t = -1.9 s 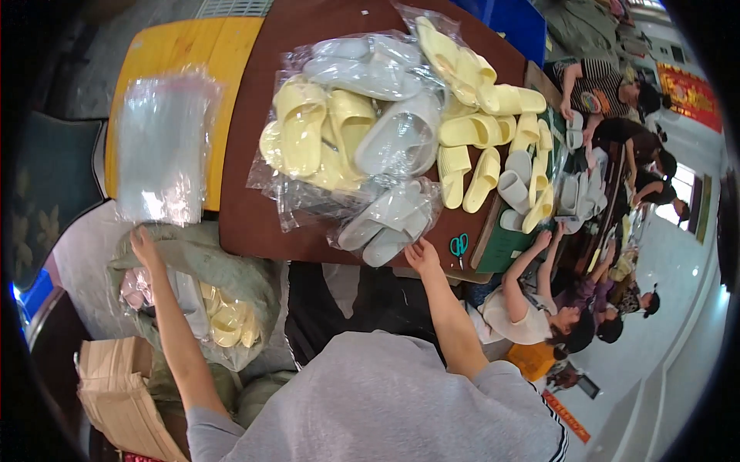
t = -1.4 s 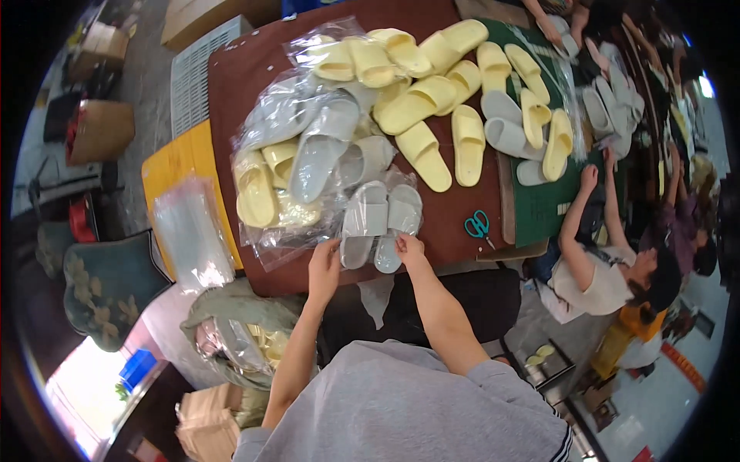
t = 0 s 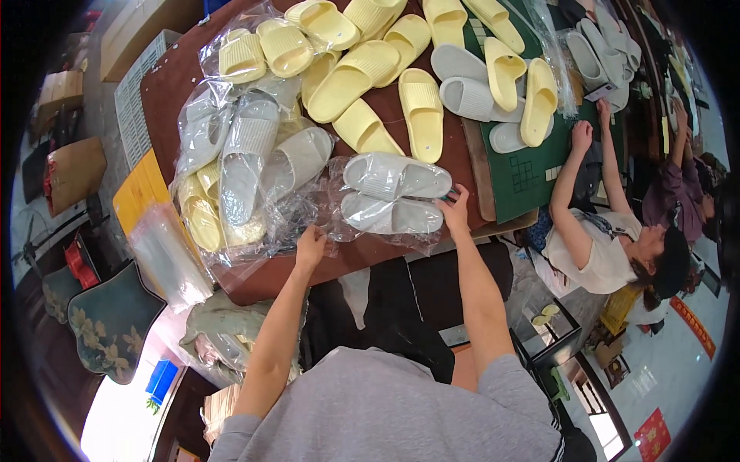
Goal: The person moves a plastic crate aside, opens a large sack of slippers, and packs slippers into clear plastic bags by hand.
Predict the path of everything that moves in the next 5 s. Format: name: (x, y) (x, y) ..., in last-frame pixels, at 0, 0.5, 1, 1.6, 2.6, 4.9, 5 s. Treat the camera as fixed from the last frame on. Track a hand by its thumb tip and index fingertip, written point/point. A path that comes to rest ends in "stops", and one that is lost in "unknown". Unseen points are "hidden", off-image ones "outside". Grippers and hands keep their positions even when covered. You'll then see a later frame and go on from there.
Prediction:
pair of gray slippers: (395, 194) (381, 207) (373, 219) (423, 207) (379, 235) (522, 97) (522, 97)
clear plastic bag: (384, 201) (374, 209) (359, 220) (323, 291) (194, 381) (177, 405) (176, 406)
left hand: (323, 235)/(322, 231) (316, 235)/(315, 230) (312, 246)/(311, 234) (291, 272)/(287, 243) (142, 296)/(147, 276) (174, 390)/(147, 376) (172, 391)/(145, 378)
right hand: (439, 199)/(452, 185) (425, 219)/(431, 208) (401, 244)/(425, 214) (461, 261)/(464, 244) (429, 354)/(419, 343) (312, 233)/(312, 209) (295, 242)/(300, 213)

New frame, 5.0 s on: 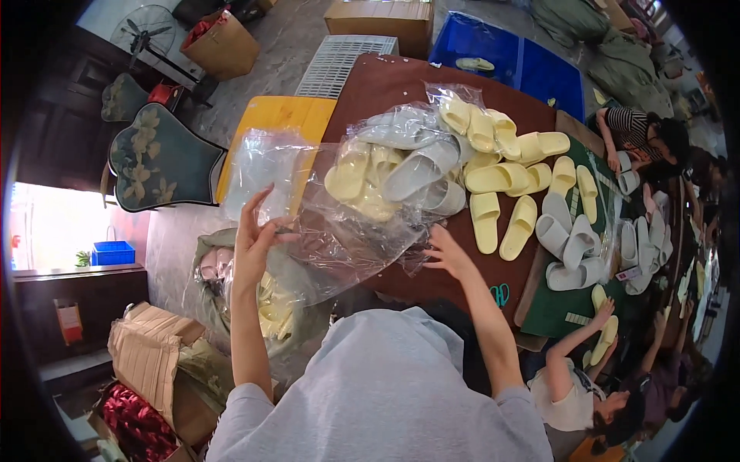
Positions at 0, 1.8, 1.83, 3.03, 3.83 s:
clear plastic bag: (341, 219) (251, 171) (256, 170) (266, 177) (266, 177)
pair of gray slippers: (425, 177) (425, 177) (425, 177) (418, 195) (402, 220)
clear plastic bag: (423, 180) (423, 180) (423, 180) (424, 209) (413, 226)
left hand: (274, 225)/(265, 190) (236, 210)/(221, 199) (241, 210)/(227, 198) (388, 229)/(409, 234) (379, 202)/(410, 207)
right hand: (435, 234)/(436, 226) (367, 202)/(368, 195) (378, 208)/(379, 201) (447, 251)/(442, 243) (437, 279)/(446, 251)

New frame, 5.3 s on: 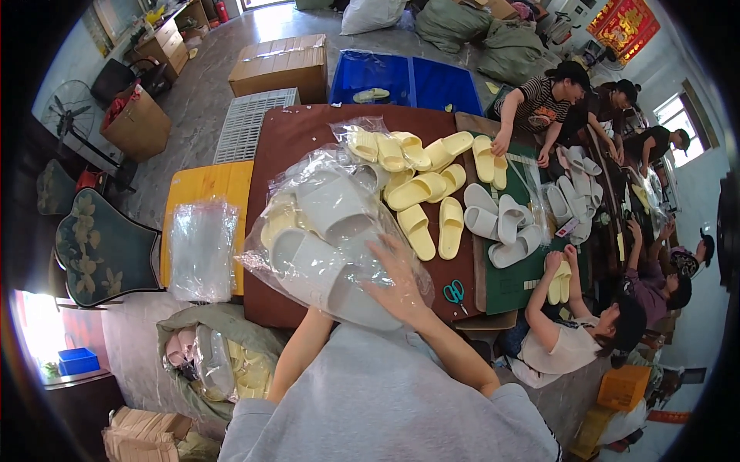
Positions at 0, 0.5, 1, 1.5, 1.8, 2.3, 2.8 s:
pair of gray slippers: (339, 248) (363, 237) (399, 258) (452, 274) (486, 253) (509, 208) (509, 208)
clear plastic bag: (335, 248) (354, 237) (383, 253) (346, 240) (307, 236) (249, 233) (182, 233)
left hand: (337, 260)/(350, 248) (297, 233)/(318, 216) (314, 235)/(311, 195) (270, 235)/(279, 213) (252, 248)/(248, 226) (207, 283)/(181, 254) (170, 286)/(151, 278)
right hand: (367, 283)/(371, 246) (417, 293)/(421, 254) (455, 299)/(453, 273) (500, 314)/(502, 293) (508, 279)/(514, 271) (476, 239)/(476, 235) (363, 258)/(359, 254)

